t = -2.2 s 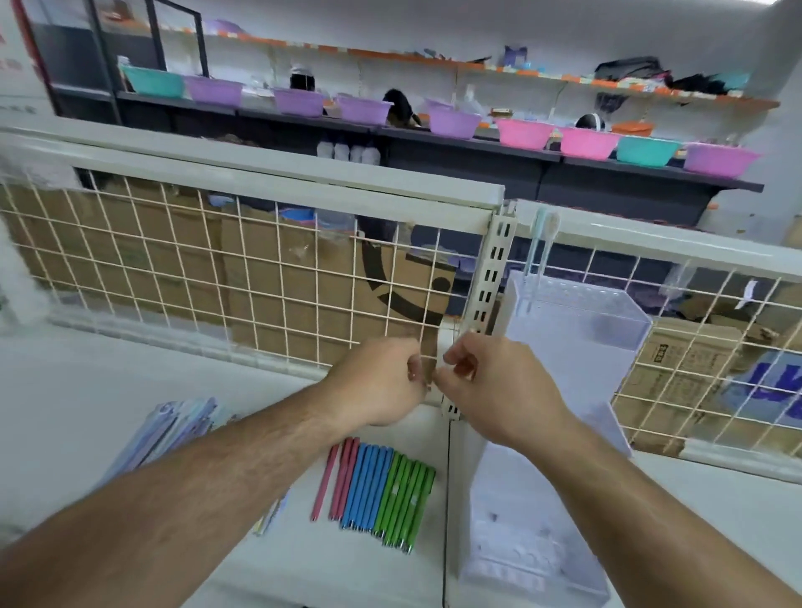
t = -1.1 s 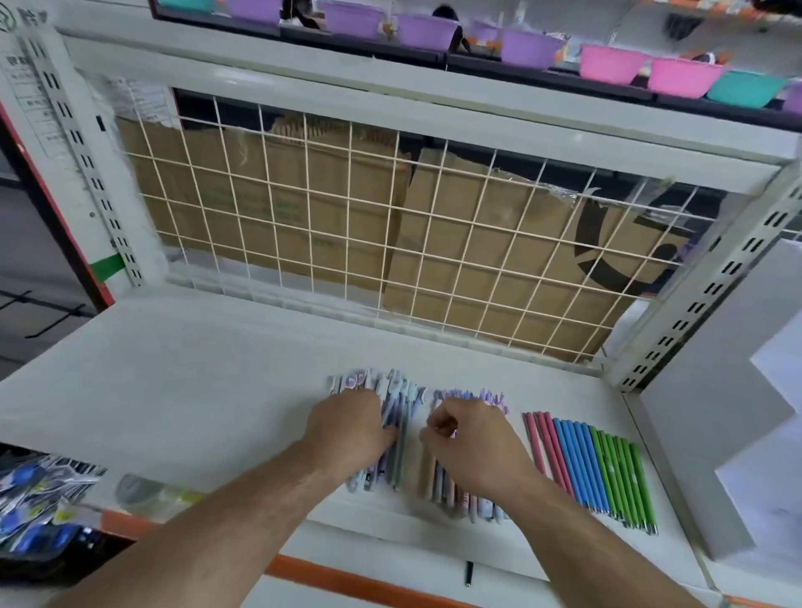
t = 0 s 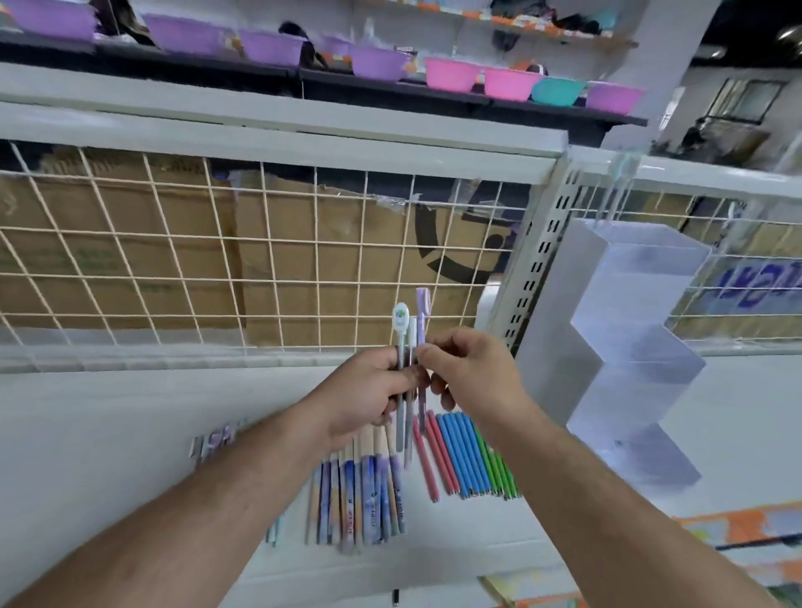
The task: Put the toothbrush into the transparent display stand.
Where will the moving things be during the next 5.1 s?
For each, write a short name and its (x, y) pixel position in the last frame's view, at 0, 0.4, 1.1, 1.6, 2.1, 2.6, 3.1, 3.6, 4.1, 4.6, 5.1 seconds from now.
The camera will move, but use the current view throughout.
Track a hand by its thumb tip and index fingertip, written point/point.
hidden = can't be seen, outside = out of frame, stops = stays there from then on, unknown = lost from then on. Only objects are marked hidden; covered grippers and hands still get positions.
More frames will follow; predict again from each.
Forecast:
purple toothbrush: (422, 357) (544, 332) (692, 209) (662, 174) (624, 214) stops
white toothbrush: (410, 389) (519, 359) (618, 287) (603, 278) (597, 281) (626, 283) (699, 176) (648, 186) (639, 207) stops
mint green toothbrush: (400, 376) (506, 346) (610, 278) (594, 267) (586, 268) (605, 265) (605, 281) (605, 276) (607, 277) (636, 270) (728, 170)
left hand: (421, 370)/(426, 379) (527, 339)/(524, 352) (624, 266)/(628, 280) (609, 259)/(616, 272) (601, 263)/(607, 275) (628, 258)/(620, 274) (613, 271)/(621, 287) (611, 269)/(620, 286) (615, 269)/(622, 286) (633, 244)/(638, 274) (653, 277)/(654, 283)
right hand: (421, 348)/(421, 358) (543, 326)/(545, 334) (693, 202)/(690, 211) (665, 162)/(657, 166) (626, 208)/(632, 214) (627, 281)/(638, 268) (694, 194)/(692, 195) (650, 199)/(648, 202) (639, 221)/(641, 227) (638, 273)/(647, 272) (720, 178)/(720, 177)

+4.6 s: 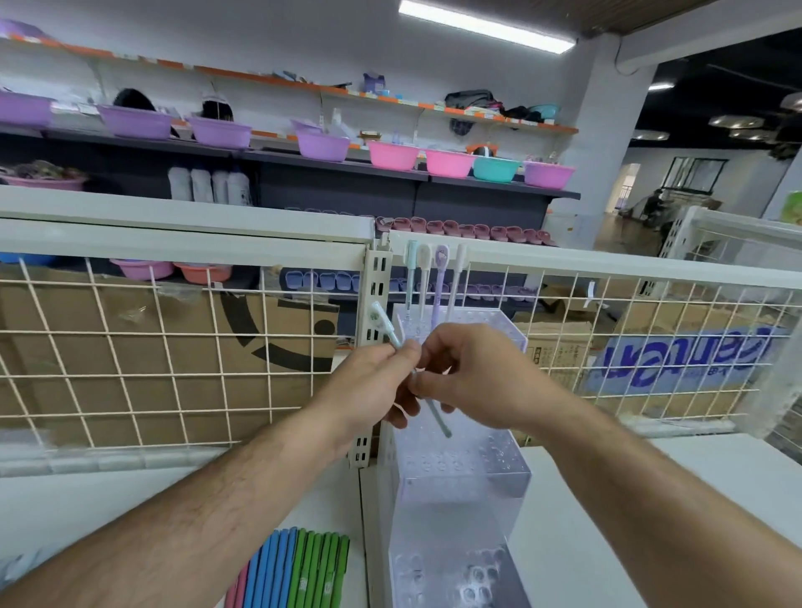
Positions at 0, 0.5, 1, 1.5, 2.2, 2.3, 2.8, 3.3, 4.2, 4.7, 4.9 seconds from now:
mint green toothbrush: (412, 370) (507, 260) (474, 270) (467, 289) (464, 298) stops
left hand: (414, 339)/(427, 372) (441, 376)/(447, 382) (428, 395)/(442, 390) (430, 397)/(445, 394) (405, 411)/(414, 403) (395, 426)/(404, 418) (214, 510)/(226, 499) outside outside outside outside
right hand: (408, 375)/(423, 372) (505, 268)/(503, 267) (481, 277)/(476, 279) (470, 295)/(475, 302) (442, 387)/(434, 368) (428, 409)/(417, 381) (237, 514)/(248, 485) outside outside outside outside

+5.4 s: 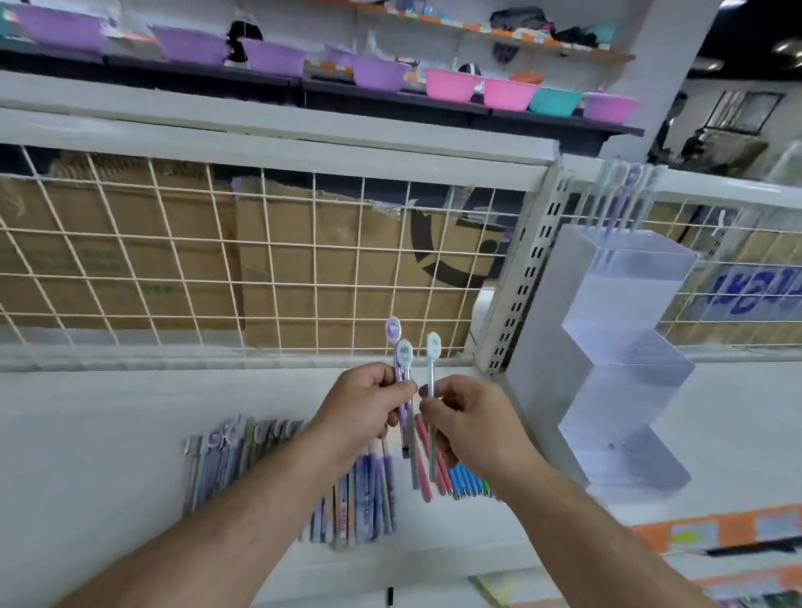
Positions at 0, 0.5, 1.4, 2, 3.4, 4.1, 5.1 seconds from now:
mint green toothbrush: (431, 405) (597, 332) (682, 186) (650, 206) (654, 218) stops
mint green toothbrush: (410, 414) (572, 350) (608, 296) (612, 290) (702, 221) (670, 206) (665, 220)
purple toothbrush: (399, 385) (562, 325) (599, 272) (603, 265) (626, 265) (617, 267) (659, 268)
left hand: (412, 385)/(409, 398) (565, 322)/(573, 335) (610, 266)/(599, 281) (612, 264)/(610, 275) (637, 262)/(631, 275) (626, 265)/(626, 279) (657, 267)/(669, 274)
right hand: (426, 398)/(425, 412) (592, 326)/(598, 335) (682, 182)/(679, 189) (654, 203)/(652, 212) (692, 221)/(697, 229) (665, 210)/(668, 226) (659, 281)/(670, 285)

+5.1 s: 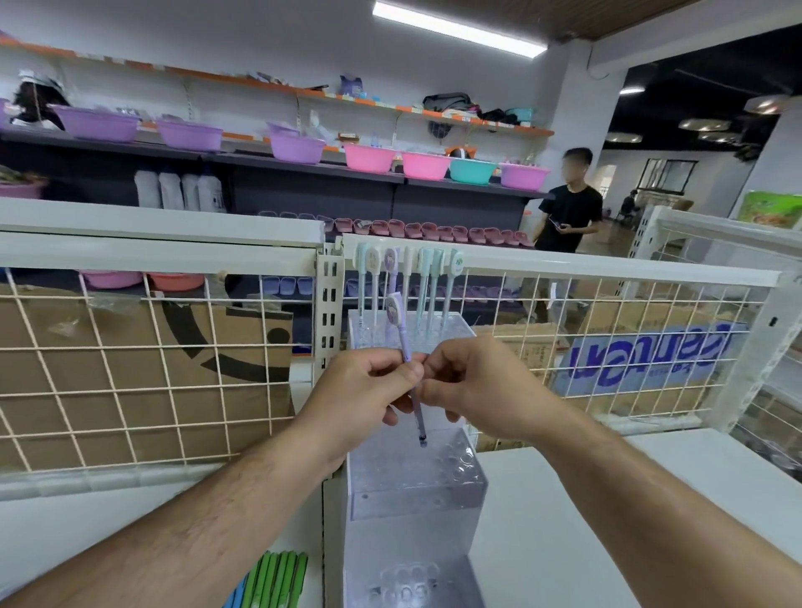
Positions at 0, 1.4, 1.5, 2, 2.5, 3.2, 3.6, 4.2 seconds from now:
purple toothbrush: (409, 369) (465, 292) (464, 296) (458, 305) stops
left hand: (415, 366)/(428, 373) (396, 398)/(396, 390) (395, 398)/(396, 390) (393, 399)/(394, 388) (367, 446)/(366, 427) (56, 607)/(69, 574) outside outside
right hand: (411, 385)/(427, 389) (466, 308)/(469, 315) (467, 311)/(471, 318) (460, 336)/(468, 343) (390, 446)/(385, 410) outside/(95, 570) outside outside

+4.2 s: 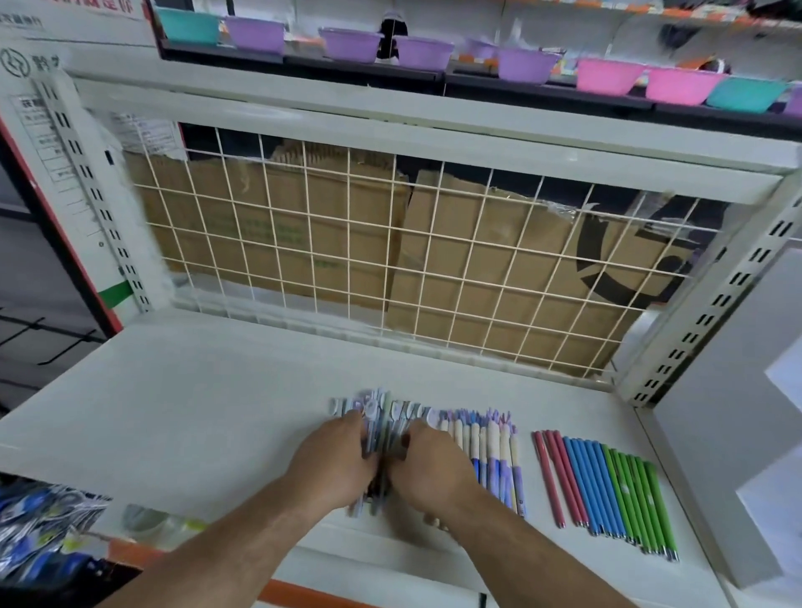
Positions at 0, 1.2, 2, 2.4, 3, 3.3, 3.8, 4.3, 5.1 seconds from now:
pale blue toothbrush: hidden hidden hidden hidden (505, 412) (623, 409) outside outside outside
pale blue toothbrush: hidden hidden hidden hidden (472, 420) (580, 419) outside outside (799, 353)
pale yellow-green toothbrush: hidden hidden (364, 425) (363, 412) (462, 377) (568, 372) outside outside (789, 300)
left hand: (376, 445)/(364, 438) (380, 423)/(362, 437) (368, 431)/(366, 436) (370, 423)/(369, 432) (477, 386)/(481, 401) (586, 379)/(590, 402) outside outside outside
right hand: (399, 457)/(406, 449) (396, 470)/(403, 453) (371, 470)/(370, 474) (385, 454)/(382, 459) (497, 459)/(501, 449) (604, 425)/(609, 449) outside outside outside

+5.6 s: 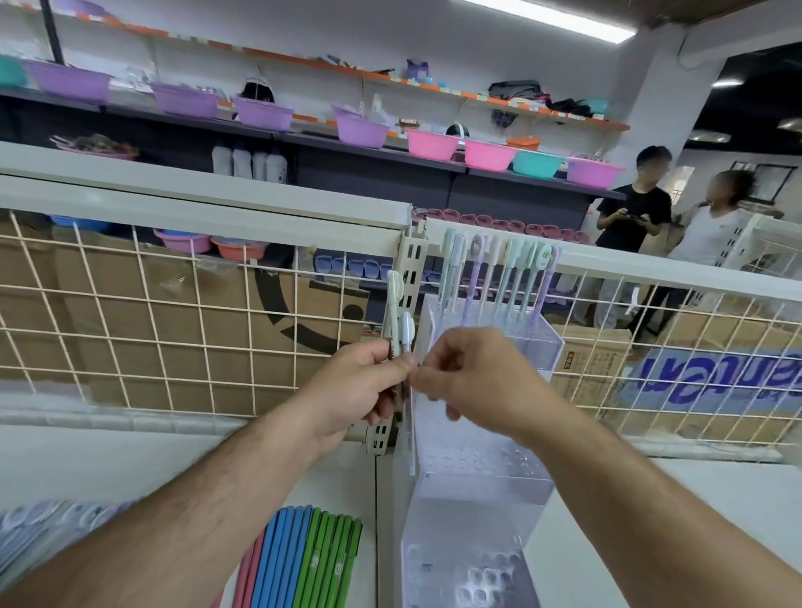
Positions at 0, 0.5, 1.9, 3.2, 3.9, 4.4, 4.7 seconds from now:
pale blue toothbrush: (407, 389) (486, 318) (460, 294) stops
pale yellow-green toothbrush: (395, 343) (408, 351) (409, 359) (504, 264) (486, 294) stops
left hand: (412, 357)/(409, 378) (421, 362)/(441, 371) (419, 370)/(440, 381) (452, 424)/(447, 409) (451, 428)/(445, 414) (451, 429)/(443, 414) (450, 430)/(440, 433)
right hand: (406, 370)/(431, 377) (476, 327)/(485, 321) (433, 316)/(460, 343) (503, 249)/(503, 268) (487, 285)/(490, 305) (484, 322)/(500, 345) (467, 406)/(462, 385)

